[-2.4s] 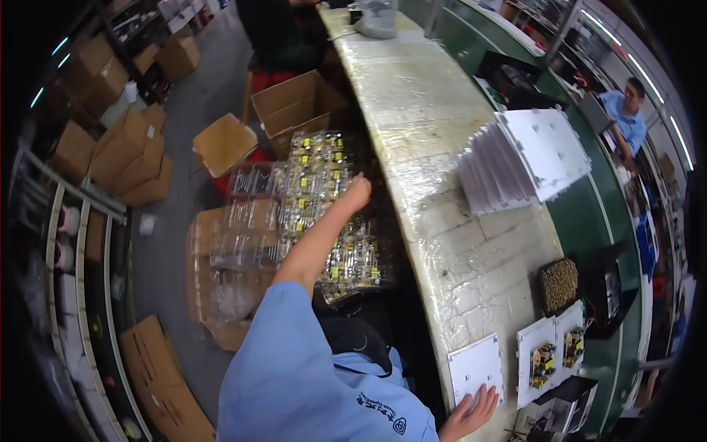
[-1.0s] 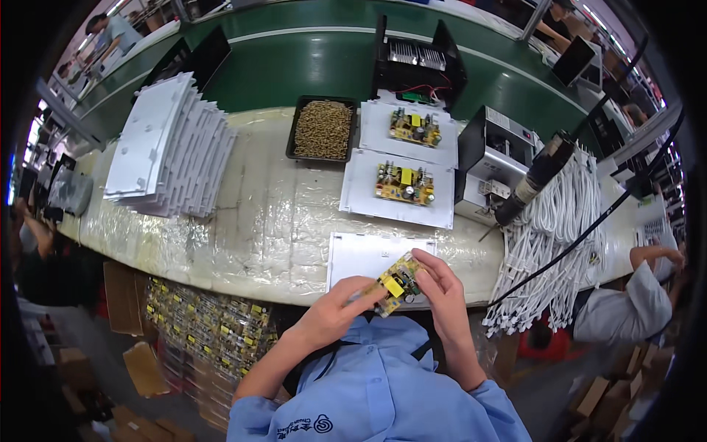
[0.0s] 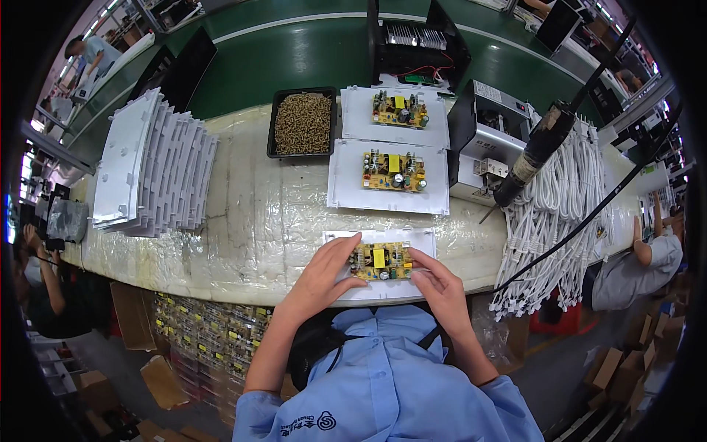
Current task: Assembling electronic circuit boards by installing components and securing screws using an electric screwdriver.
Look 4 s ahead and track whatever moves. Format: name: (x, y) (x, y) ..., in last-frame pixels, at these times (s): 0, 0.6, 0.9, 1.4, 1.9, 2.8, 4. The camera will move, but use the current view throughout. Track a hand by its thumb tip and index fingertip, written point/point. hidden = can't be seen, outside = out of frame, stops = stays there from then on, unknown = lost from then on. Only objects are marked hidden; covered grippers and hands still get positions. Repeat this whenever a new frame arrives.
yellow circuit board: (381, 261) (383, 263) (396, 253) (397, 251) (399, 251) (402, 246) (410, 245)
black electric screwdriver: (535, 155) (535, 155) (535, 155) (596, 185) (581, 200) (515, 237) (541, 235)
left hand: (364, 287)/(359, 235) (369, 287)/(363, 240) (380, 277)/(375, 230) (381, 275)/(374, 228) (382, 273)/(379, 227) (386, 271)/(384, 224) (393, 266)/(391, 219)
right hand: (414, 276)/(412, 251) (415, 277)/(413, 254) (541, 164)/(563, 145) (578, 152)/(573, 155) (565, 169)/(562, 164) (467, 229)/(482, 213) (527, 208)/(528, 209)

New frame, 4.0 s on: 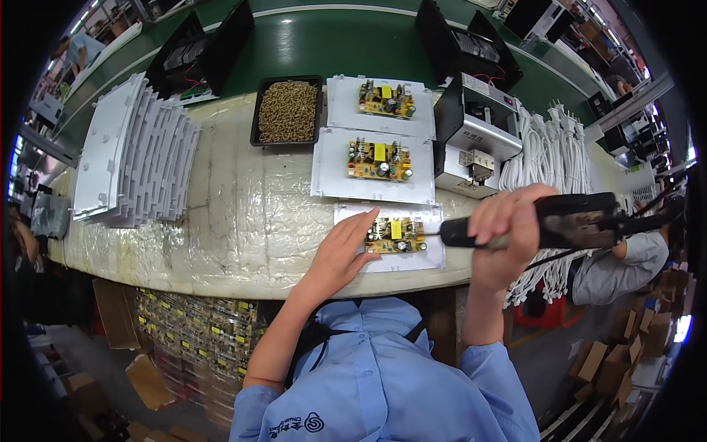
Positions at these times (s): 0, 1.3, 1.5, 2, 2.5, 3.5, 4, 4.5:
yellow circuit board: (395, 235) (397, 241) (399, 249) (399, 249) (398, 251) (392, 248) (399, 248) (399, 248)
black electric screwdriver: (532, 223) (569, 169) (566, 184) (499, 197) (487, 224) (523, 142) stops
left hand: (378, 257)/(376, 209) (380, 264)/(377, 223) (380, 269)/(378, 230) (381, 272)/(382, 230) (382, 274)/(383, 232) (370, 272)/(371, 230) outside/(457, 388) outside
right hand: (518, 196)/(519, 198) (559, 139)/(561, 136) (542, 150)/(543, 154) (451, 186)/(461, 174) (421, 225)/(443, 208) (498, 148)/(519, 142) (596, 192)/(602, 189) (626, 202)/(628, 203)

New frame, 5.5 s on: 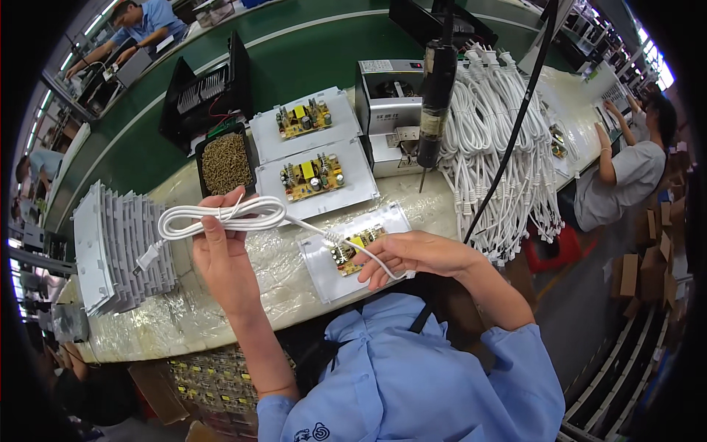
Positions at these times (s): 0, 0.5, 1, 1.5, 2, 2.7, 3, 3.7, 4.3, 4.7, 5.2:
yellow circuit board: (359, 251) (359, 251) (359, 251) (359, 251) (359, 251) (362, 250) (361, 250) (407, 290) (600, 161) hidden hidden
white plastic mounting plate: (357, 255) (357, 255) (357, 255) (357, 255) (357, 255) (358, 259) (358, 256) (402, 294) (592, 161) hidden hidden
coiled white power cord: (224, 217) (210, 219) (222, 275) (291, 292) (319, 268) (327, 266) (328, 257) (366, 281) (601, 127) hidden hidden
left hand: (200, 220)/(218, 196) (188, 223)/(203, 200) (199, 275)/(219, 238) (283, 285)/(298, 260) (322, 276)/(310, 245) (329, 273)/(319, 246) (329, 268)/(319, 247) (355, 287)/(363, 267) (315, 267)/(314, 248) (309, 292)/(310, 276) (256, 395)/(261, 390)
right hand: (385, 236)/(357, 260) (398, 271)/(389, 257) (407, 221)/(400, 211) (392, 224)/(382, 218) (393, 228)/(383, 222) (394, 233)/(384, 224) (392, 236)/(382, 228) (413, 276)/(412, 267) (617, 177)/(615, 177) (583, 126)/(589, 115) (365, 96)/(354, 88)

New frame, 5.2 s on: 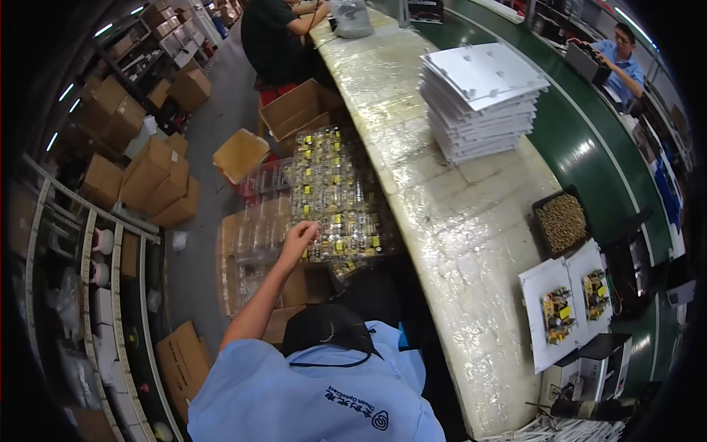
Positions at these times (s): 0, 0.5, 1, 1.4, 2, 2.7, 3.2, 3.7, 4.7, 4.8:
clear plastic tray: (334, 197) (334, 197) (329, 203) (318, 203) (239, 247) (234, 255) (240, 261) stops
left hand: (320, 228)/(324, 232) (326, 217)/(327, 205) (339, 223)/(345, 216) (341, 226)/(349, 215) (255, 253)/(253, 250) (251, 261)/(246, 258) (277, 273)/(252, 269) (282, 275)/(257, 269) (317, 261)/(312, 251) (315, 265)/(311, 252)
right hand: (595, 335)/(602, 323) (505, 326)/(506, 313) (441, 243)/(437, 232) (450, 235)/(449, 232) (448, 236)/(448, 234) (448, 238)/(446, 235) (450, 239)/(449, 238) (451, 238)/(451, 236) (428, 240)/(424, 231) (423, 241)/(419, 231)

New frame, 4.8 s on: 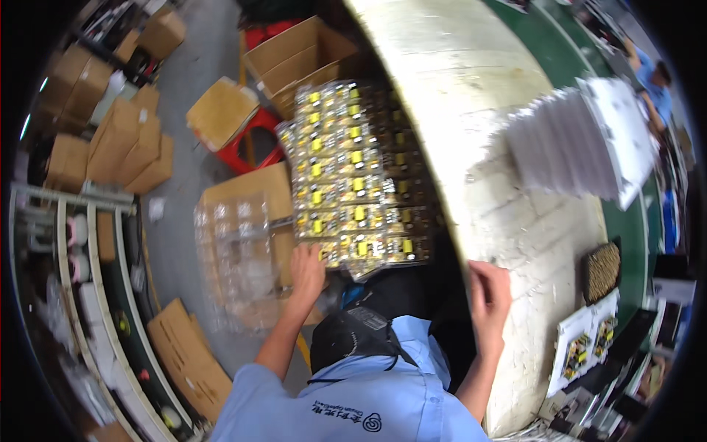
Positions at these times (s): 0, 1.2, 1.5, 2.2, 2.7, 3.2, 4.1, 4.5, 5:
white plastic mounting plate: (619, 135) (635, 136) (622, 135) (596, 295) (509, 364) (518, 368) stops
right hand: (477, 275)/(475, 266) (621, 178)/(626, 176) (634, 188)/(644, 186) (607, 343)/(614, 319) (529, 388)/(530, 379) (496, 388)/(504, 381) (380, 275)/(378, 256) (384, 273)/(379, 256) (385, 274)/(379, 256)

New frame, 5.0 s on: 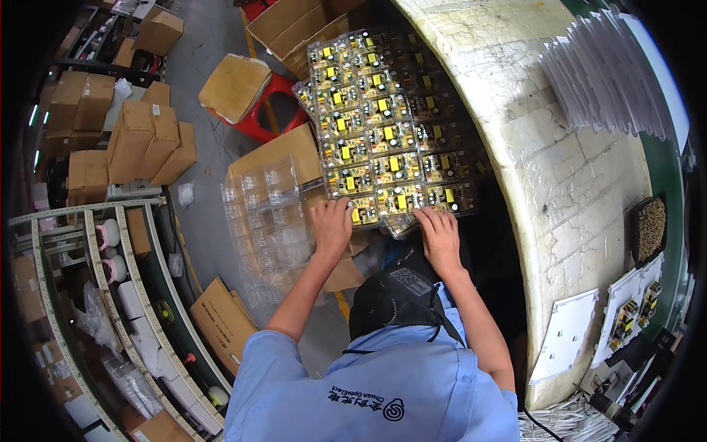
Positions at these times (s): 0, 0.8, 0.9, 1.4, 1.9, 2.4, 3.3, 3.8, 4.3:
yellow circuit board: (357, 211) (435, 247) (458, 253) (474, 280) (478, 292) (483, 312) (556, 362) (563, 370) (575, 363)
left hand: (354, 211)/(347, 200) (419, 241)/(418, 226) (444, 252)/(443, 234) (466, 269)/(487, 255) (478, 292)/(493, 261) (484, 343)/(499, 280) (516, 346)/(562, 349) (513, 334)/(554, 321) (530, 336)/(575, 319)
right hand: (427, 229)/(419, 210) (431, 261)/(450, 226) (450, 263)/(470, 236) (469, 303)/(476, 289) (462, 329)/(479, 303) (505, 332)/(514, 289) (507, 358)/(547, 357) (520, 366)/(558, 362) (535, 361)/(569, 351)

